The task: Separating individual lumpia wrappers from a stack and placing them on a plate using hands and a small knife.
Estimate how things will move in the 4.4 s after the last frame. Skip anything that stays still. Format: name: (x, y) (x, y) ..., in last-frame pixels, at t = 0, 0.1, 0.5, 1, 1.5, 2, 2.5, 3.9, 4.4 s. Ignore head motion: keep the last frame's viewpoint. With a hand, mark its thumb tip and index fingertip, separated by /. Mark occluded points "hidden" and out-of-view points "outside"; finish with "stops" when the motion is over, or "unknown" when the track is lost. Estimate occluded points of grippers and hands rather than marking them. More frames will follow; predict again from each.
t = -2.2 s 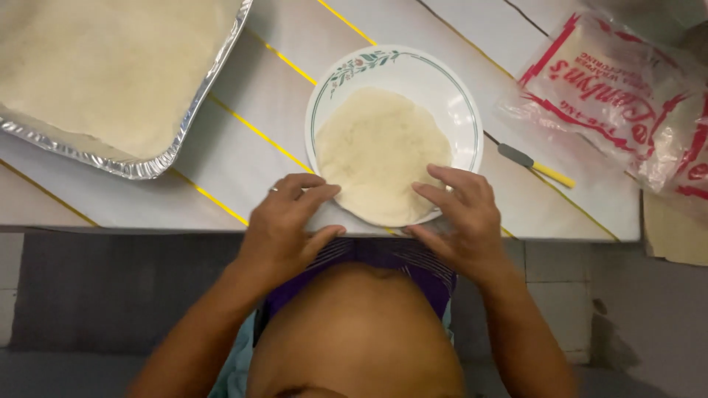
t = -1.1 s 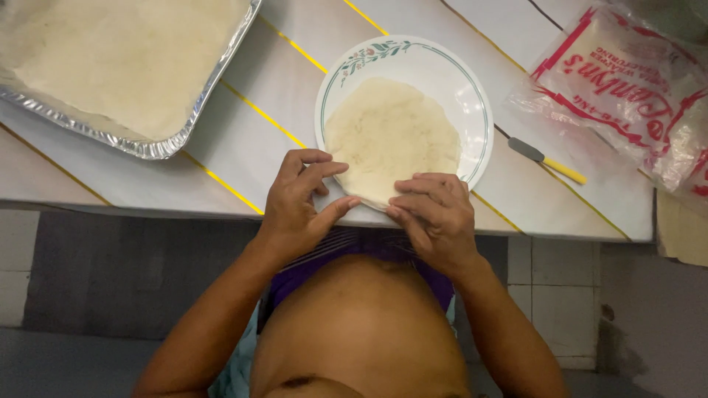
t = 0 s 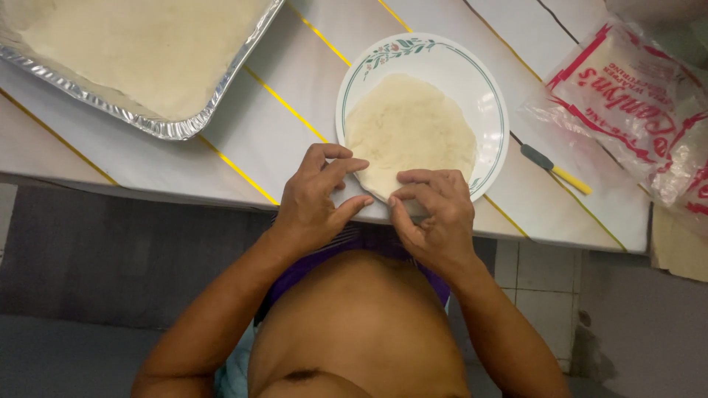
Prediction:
round pale lumpia wrapper: (410, 138) (410, 138) (410, 139) (410, 139) (407, 138) (406, 140) (406, 139) (425, 141) (426, 141)
left hand: (369, 200)/(364, 165) (368, 198)/(363, 166) (365, 190)/(366, 169) (367, 188)/(366, 167) (358, 185)/(357, 163) (354, 181)/(353, 159) (365, 192)/(369, 172) (391, 199)/(390, 199) (401, 214)/(400, 200)
right hand: (392, 195)/(394, 199) (393, 192)/(395, 199) (399, 192)/(400, 196) (383, 195)/(386, 177) (377, 194)/(383, 178) (380, 189)/(385, 183) (384, 186)/(395, 177) (421, 214)/(423, 211) (426, 203)/(426, 205)

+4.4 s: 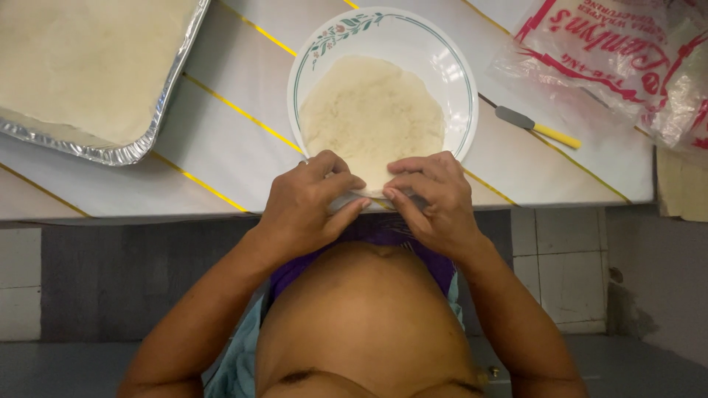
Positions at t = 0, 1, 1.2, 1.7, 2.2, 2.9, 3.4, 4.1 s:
left hand: (363, 201)/(360, 188) (368, 186)/(365, 183) (383, 187)/(379, 182) (378, 179)/(376, 180) (380, 181)/(377, 180) (376, 192)/(378, 179) stops
right hand: (387, 186)/(388, 188) (402, 184)/(409, 174) (404, 182)/(411, 172) (418, 190)/(430, 170) (414, 192)/(420, 187) (406, 179)/(406, 179) (413, 192)/(411, 176) (405, 186)/(404, 184)

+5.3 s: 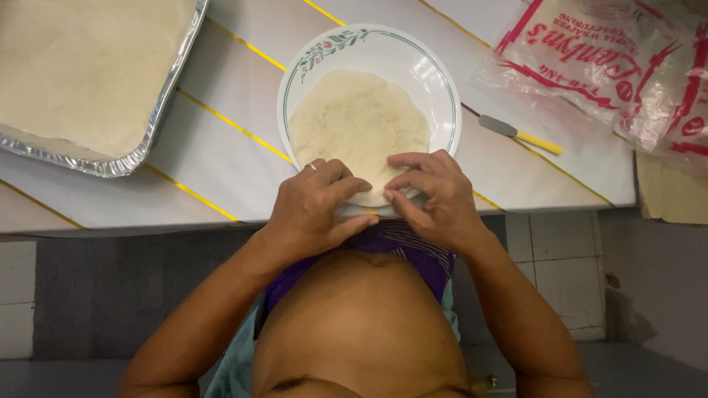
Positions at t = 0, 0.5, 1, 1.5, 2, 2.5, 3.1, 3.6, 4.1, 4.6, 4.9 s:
left hand: (368, 216)/(366, 190) (357, 194)/(362, 177) (364, 180)/(374, 167) (369, 175)/(380, 154) (340, 188)/(344, 158) (333, 179)/(344, 160) (332, 181)/(347, 158) (335, 170)/(351, 149) (336, 167)/(352, 149) (343, 213)/(336, 183) (347, 219)/(338, 182)
right hand: (388, 191)/(390, 191) (389, 182)/(390, 184) (390, 190)/(394, 173) (382, 183)/(385, 176) (381, 178)/(385, 179) (375, 179)/(374, 180) (368, 185)/(368, 180) (361, 180)/(358, 174) (350, 180)/(351, 162) (349, 171)/(348, 163) (360, 186)/(354, 167)

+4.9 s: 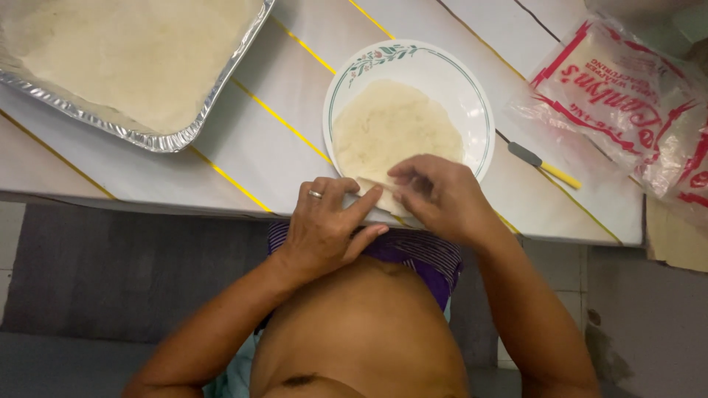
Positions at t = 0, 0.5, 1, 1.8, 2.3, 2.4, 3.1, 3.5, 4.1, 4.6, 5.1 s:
left hand: (385, 226)/(382, 189) (391, 188)/(395, 178) (392, 180)/(392, 177) (401, 182)/(398, 179) (400, 179)/(395, 179) (410, 195)/(405, 181) (406, 192)/(406, 189) (409, 186)/(407, 185) (409, 192)/(412, 187) (414, 193)/(411, 189) (416, 186)/(412, 185)
right hand: (399, 195)/(396, 176) (419, 187)/(427, 172) (415, 211)/(418, 204) (414, 219)/(430, 200) (402, 223)/(414, 205) (403, 222)/(415, 201) (412, 225)/(425, 208) (423, 225)/(434, 210) (435, 215)/(450, 200) (432, 203)/(439, 195) (451, 208)/(457, 204)

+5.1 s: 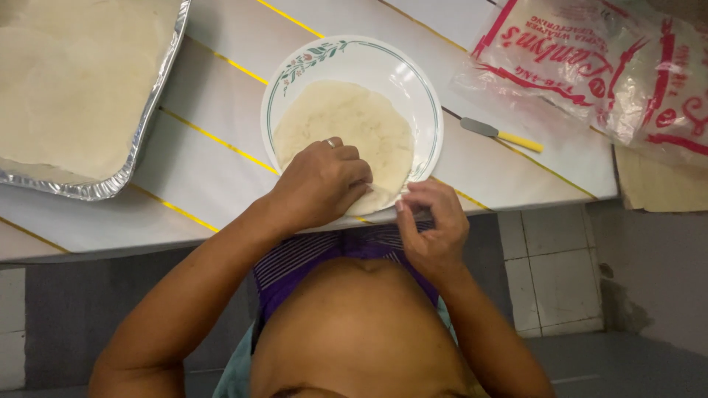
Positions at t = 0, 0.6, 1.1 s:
right hand: (398, 200)/(404, 195) (392, 204)/(395, 193) (387, 184)/(387, 179)

